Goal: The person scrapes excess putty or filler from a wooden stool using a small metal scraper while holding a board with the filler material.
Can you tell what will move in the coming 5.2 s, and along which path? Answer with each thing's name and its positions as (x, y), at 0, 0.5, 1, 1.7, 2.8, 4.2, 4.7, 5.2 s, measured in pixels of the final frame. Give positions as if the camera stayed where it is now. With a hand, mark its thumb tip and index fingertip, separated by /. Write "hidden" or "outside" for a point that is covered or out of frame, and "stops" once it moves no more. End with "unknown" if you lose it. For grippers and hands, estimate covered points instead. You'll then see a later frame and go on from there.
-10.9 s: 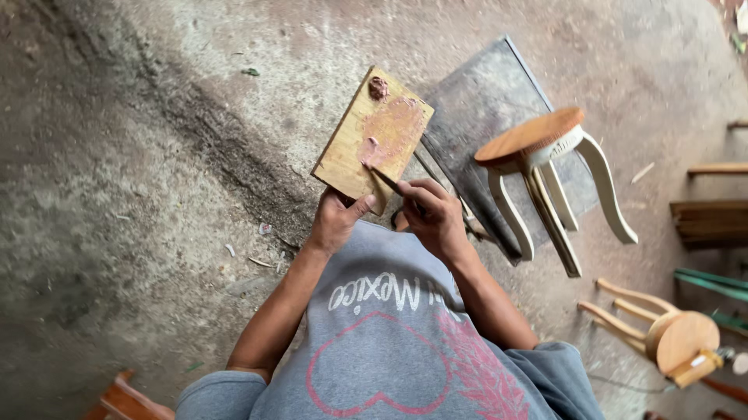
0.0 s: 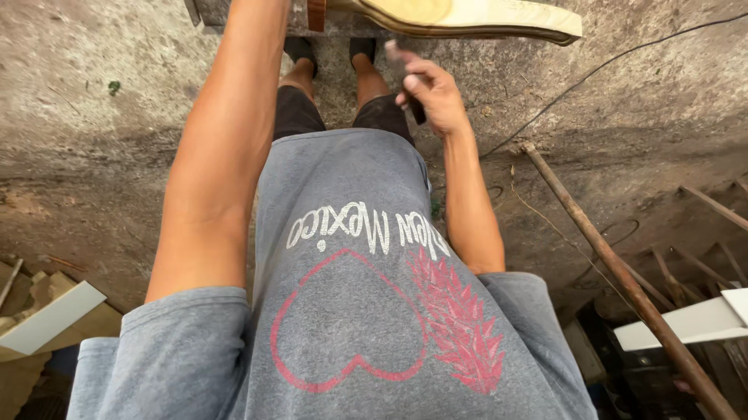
small metal scraper blade: (408, 91) (426, 39) (423, 21) hidden outside outside outside outside
stool with cream curved legs and brown round seat: (427, 14) (402, 7) outside (417, 0) outside outside stops
right hand: (407, 78)/(404, 71) (434, 35)/(430, 25) (427, 30)/(422, 21) (462, 47)/(461, 47) outside outside outside outside

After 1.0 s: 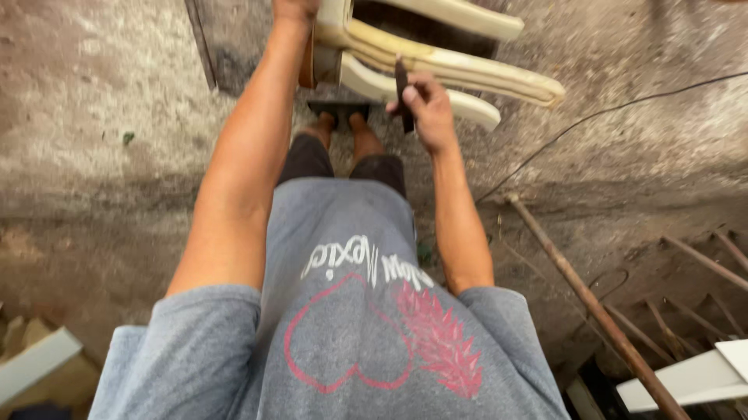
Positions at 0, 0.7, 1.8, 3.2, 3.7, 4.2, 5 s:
small metal scraper blade: (403, 93) hidden (394, 40) (397, 40) (400, 40) (392, 43) (392, 45)
stool with cream curved legs and brown round seat: (386, 49) (398, 79) (420, 24) stops
left hand: (322, 32)/(311, 27) outside outside outside outside stops
right hand: (407, 100)/(403, 93) (438, 113)/(437, 112) (401, 51)/(400, 36) (403, 46)/(402, 31) (410, 45)/(407, 33) (399, 42)/(394, 33) (397, 51)/(397, 36)

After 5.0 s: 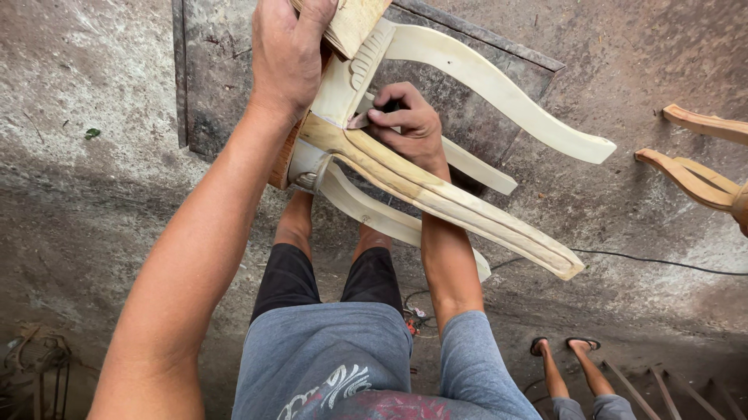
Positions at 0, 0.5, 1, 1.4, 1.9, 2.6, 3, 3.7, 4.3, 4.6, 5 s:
wooden board with pink filler: (353, 19) (351, 23) (350, 25) (332, 16) (391, 153) (440, 199) (438, 183) (438, 167) (440, 173) stops
small metal scraper blade: (362, 120) (362, 116) (422, 132) (380, 253) (355, 277) (403, 281) (442, 276) stops
stool with cream curved legs and brown round seat: (388, 145) (390, 145) (385, 155) (374, 169) (447, 299) (446, 310) (473, 322) (493, 334) (491, 332) stops
left hand: outside outside/(324, 4) outside outside (354, 205)/(353, 160) (411, 241)/(410, 190) (404, 233)/(395, 167) (411, 212)/(405, 152) (421, 220)/(410, 147) stops
right hand: (369, 126)/(370, 115) (371, 122)/(372, 114) (425, 147)/(428, 133) (385, 262)/(388, 247) (340, 292)/(357, 277) (404, 288)/(412, 284) (444, 282)/(452, 276) (422, 292)/(433, 287) (424, 289)/(437, 285) (428, 286)/(441, 281) (430, 287)/(442, 283)

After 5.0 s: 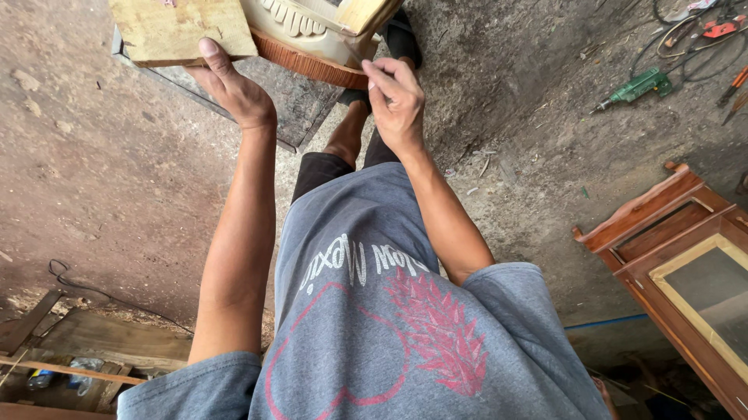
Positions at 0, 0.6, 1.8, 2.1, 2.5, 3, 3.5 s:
wooden board with pink filler: (183, 27) (185, 32) (237, 66) (172, 50) (249, 30) (249, 44) (249, 45)
small metal scraper blade: (358, 58) (358, 49) (305, 123) (349, 109) (342, 82) (340, 76) (339, 75)
stool with cream curved legs and brown round seat: (324, 31) (317, 37) (260, 77) (260, 77) (293, 61) (298, 63) (305, 57)
left hand: (204, 56)/(172, 38) (205, 56)/(173, 37) (228, 118)/(227, 92) (189, 91)/(191, 65) (227, 38)/(196, 15) (223, 43)/(195, 21) (217, 40)/(199, 14)
right hand: (373, 78)/(368, 60) (375, 73)/(367, 52) (330, 146)/(317, 134) (358, 128)/(357, 118) (364, 109)/(359, 95) (365, 102)/(357, 86) (360, 104)/(354, 88)

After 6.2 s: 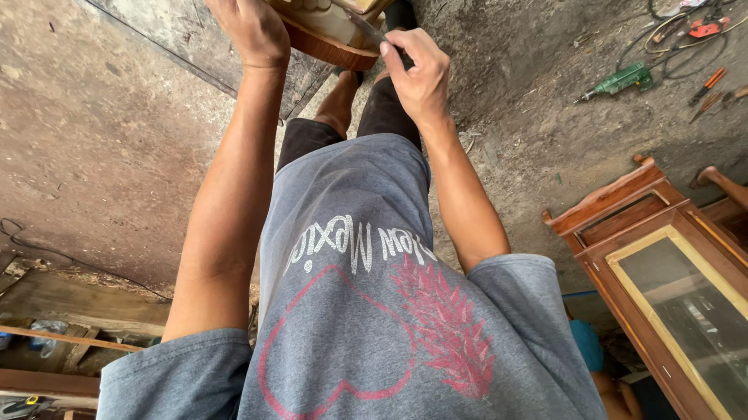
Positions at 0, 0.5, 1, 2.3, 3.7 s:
wooden board with pink filler: hidden hidden hidden (228, 53) (184, 77)
small metal scraper blade: (368, 31) (388, 47) (403, 74) (302, 116) (230, 126)
right hand: (388, 45)/(390, 41) (393, 65)/(395, 63) (411, 95)/(413, 77) (315, 122)/(305, 106) (258, 149)/(246, 132)

